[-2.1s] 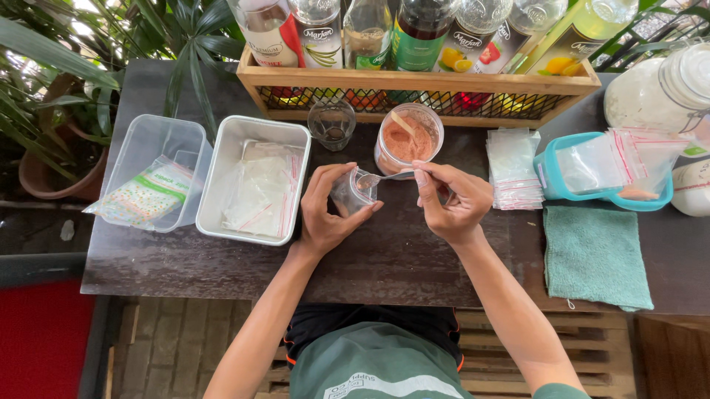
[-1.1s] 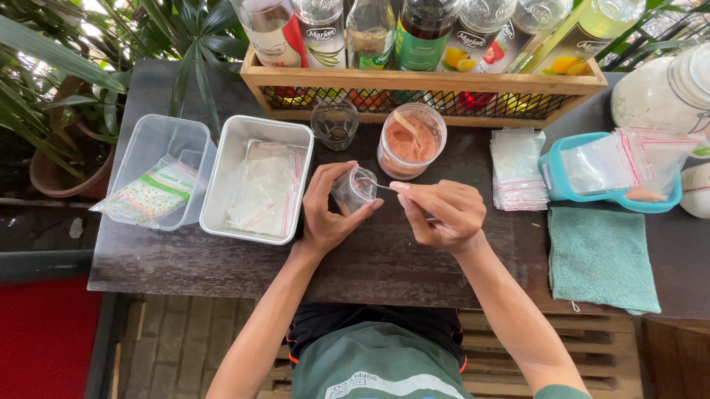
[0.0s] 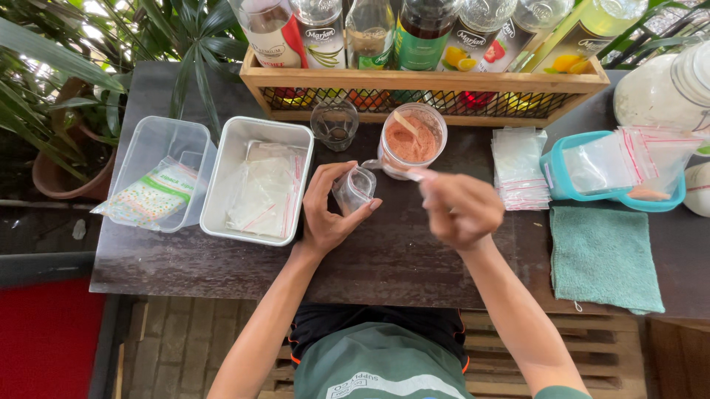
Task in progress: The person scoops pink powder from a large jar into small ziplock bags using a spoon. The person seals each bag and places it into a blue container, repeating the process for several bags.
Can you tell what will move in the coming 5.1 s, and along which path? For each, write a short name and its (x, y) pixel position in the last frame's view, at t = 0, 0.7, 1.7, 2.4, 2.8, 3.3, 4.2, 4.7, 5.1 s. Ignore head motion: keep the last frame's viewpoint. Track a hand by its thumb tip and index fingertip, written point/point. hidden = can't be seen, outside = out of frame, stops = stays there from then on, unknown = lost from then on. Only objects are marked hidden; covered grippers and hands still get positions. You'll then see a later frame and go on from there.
small metal spoon: (399, 171) (431, 146) (442, 137) (423, 151) (409, 165) (401, 171) (388, 185) (380, 192) (391, 183)
right hand: (429, 182)/(420, 185) (441, 141)/(434, 132) (474, 129)/(475, 116) (463, 142)/(459, 133) (439, 160)/(439, 151) (424, 172)/(426, 164) (400, 191)/(397, 192) (390, 206)/(385, 206) (406, 198)/(402, 199)

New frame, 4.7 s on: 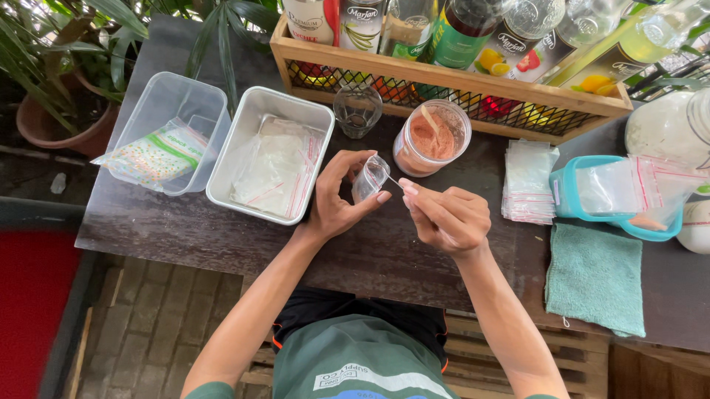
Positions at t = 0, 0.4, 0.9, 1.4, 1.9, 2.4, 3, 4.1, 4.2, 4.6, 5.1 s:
small ziplock bag with pink powder: (369, 181) (371, 182) (369, 178) (390, 209) (429, 214) (427, 213) (406, 239) (380, 219) (391, 209) (396, 177) (389, 172)
small metal spoon: (395, 183) (408, 175) (439, 143) (445, 148) (445, 148) (445, 148) (445, 148) (445, 148) (445, 148) (448, 139) (442, 134)
left hand: (390, 192)/(374, 151) (393, 195)/(374, 152) (374, 179)/(384, 152) (393, 211)/(388, 181) (409, 232)/(405, 197) (402, 236)/(405, 221) (384, 234)/(408, 222) (401, 242)/(391, 190) (410, 235)/(401, 183) (421, 195)/(404, 148) (412, 188)/(391, 143)
right hand: (412, 196)/(406, 195) (428, 190)/(424, 191) (449, 140)/(452, 136) (451, 209)/(449, 199) (423, 228)/(423, 230) (426, 227)/(424, 224) (423, 234)/(411, 239) (438, 223)/(433, 205) (451, 218)/(448, 200) (452, 144)/(461, 141) (455, 131)/(449, 128)

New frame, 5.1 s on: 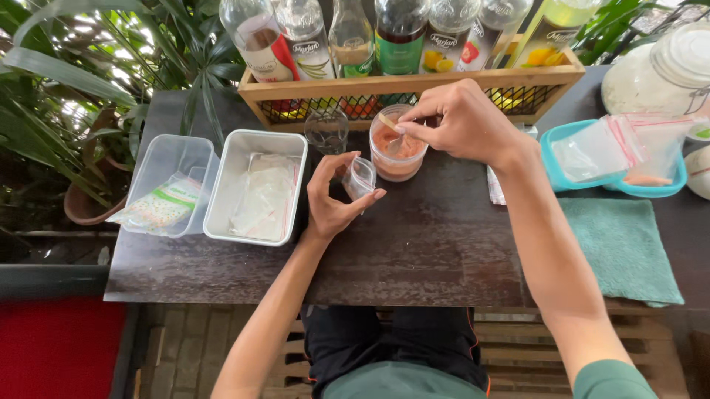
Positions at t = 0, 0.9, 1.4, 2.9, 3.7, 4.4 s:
small metal spoon: (402, 135) (398, 137) (415, 117) (360, 153) (363, 146) (424, 111)
left hand: (383, 190)/(355, 152) (382, 188)/(358, 155) (381, 189)/(356, 155) (365, 183)/(354, 158) (362, 179)/(355, 156) (379, 189)/(362, 160)
right hand: (405, 128)/(399, 127) (393, 120)/(404, 137) (414, 90)/(419, 107) (353, 147)/(358, 145) (367, 149)/(364, 143) (428, 86)/(435, 100)

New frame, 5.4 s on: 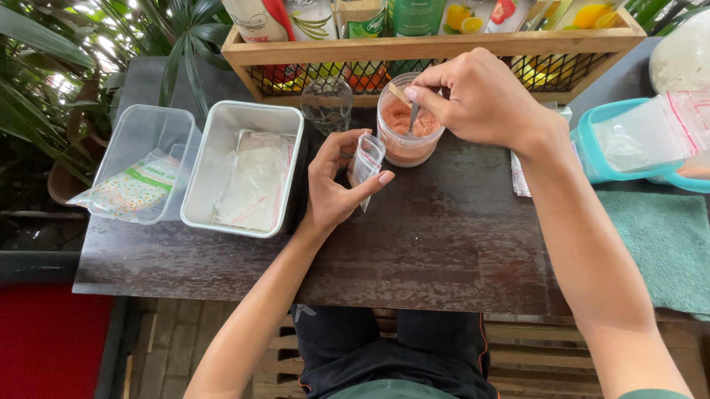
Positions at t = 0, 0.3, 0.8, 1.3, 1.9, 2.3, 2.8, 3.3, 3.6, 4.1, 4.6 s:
small ziplock bag with pink powder: (367, 166) (366, 166) (366, 167) (359, 165) (357, 165) (355, 163) (354, 161) (352, 160) (352, 159) (347, 158) (343, 156)
small metal spoon: (414, 112) (421, 96) (433, 68) (420, 70) (392, 91) (378, 104) (367, 113) (359, 123) (354, 131) (344, 139) (342, 142)
left hand: (391, 172)/(370, 137) (390, 173)/(370, 137) (390, 173)/(369, 136) (382, 169)/(364, 134) (376, 165)/(361, 135) (374, 164)/(357, 134) (374, 161)/(356, 127) (371, 157)/(355, 124) (370, 156)/(354, 123) (361, 153)/(350, 120) (352, 148)/(347, 122)
right hand: (411, 91)/(409, 104) (420, 68)/(445, 95) (453, 21)/(443, 44) (448, 20)/(437, 44) (409, 53)/(402, 69) (388, 78)/(386, 87) (375, 89)/(372, 107) (362, 108)/(364, 118) (359, 124)/(360, 128) (355, 150)/(356, 155) (352, 163)/(347, 160)

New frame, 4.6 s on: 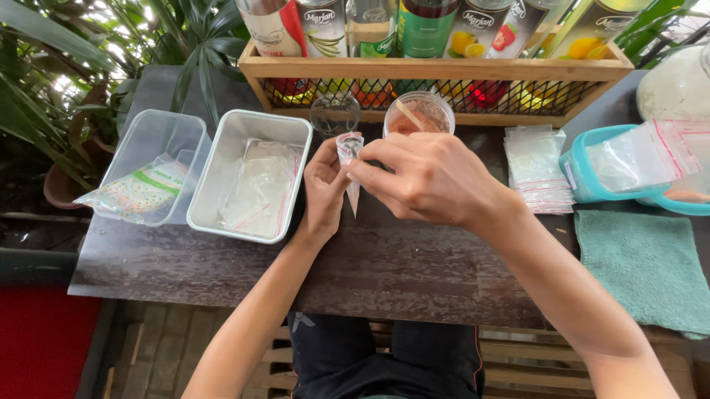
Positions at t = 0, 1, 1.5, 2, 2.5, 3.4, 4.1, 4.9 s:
small ziplock bag with pink powder: (349, 166) (363, 173) (364, 174) (367, 174) (366, 175) (367, 175) (365, 174) (359, 170)
small metal spoon: (353, 152) (411, 93) (441, 82) (420, 119) (418, 117) (440, 79) (408, 103) (377, 128)
left hand: (359, 159)/(354, 134) (380, 172)/(367, 141) (383, 175)/(370, 143) (387, 176)/(372, 143) (387, 179)/(372, 145) (389, 178)/(373, 146) (384, 178)/(370, 144) (375, 171)/(366, 143)
right hand: (362, 171)/(356, 169) (437, 59)/(428, 66) (454, 50)/(448, 68) (420, 97)/(424, 118) (420, 91)/(439, 117) (463, 37)/(450, 57) (432, 63)/(420, 80) (387, 111)/(388, 118)

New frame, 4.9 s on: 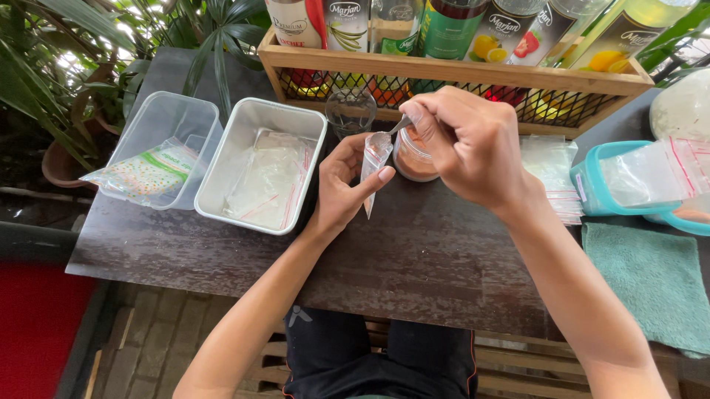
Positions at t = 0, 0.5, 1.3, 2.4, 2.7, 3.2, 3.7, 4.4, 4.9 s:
small ziplock bag with pink powder: (374, 167) (370, 166) (368, 163) (365, 170) (396, 203) (510, 181) (505, 161) (506, 164) (477, 162)
small metal spoon: (401, 125) (381, 141) (430, 100) (452, 121) stops
stack of empty ziplock bags: (550, 177) (550, 177) (550, 177) (550, 177) (550, 177) (555, 172) (541, 167) (530, 166) (494, 164)
left hand: (391, 170)/(382, 140) (385, 166)/(378, 138) (374, 154)/(387, 139) (391, 173)/(399, 152) (421, 199)/(431, 195) (529, 185)/(538, 186) (535, 163)/(538, 159) (533, 168)/(540, 160) (501, 166)/(507, 156)
right hand: (412, 109)/(411, 116) (388, 140)/(389, 137) (439, 93)/(442, 91) (497, 116)/(517, 73) (564, 204)/(613, 162) (526, 205)/(568, 167) (506, 202)/(545, 170) (495, 203)/(533, 166) (461, 204)/(494, 164)

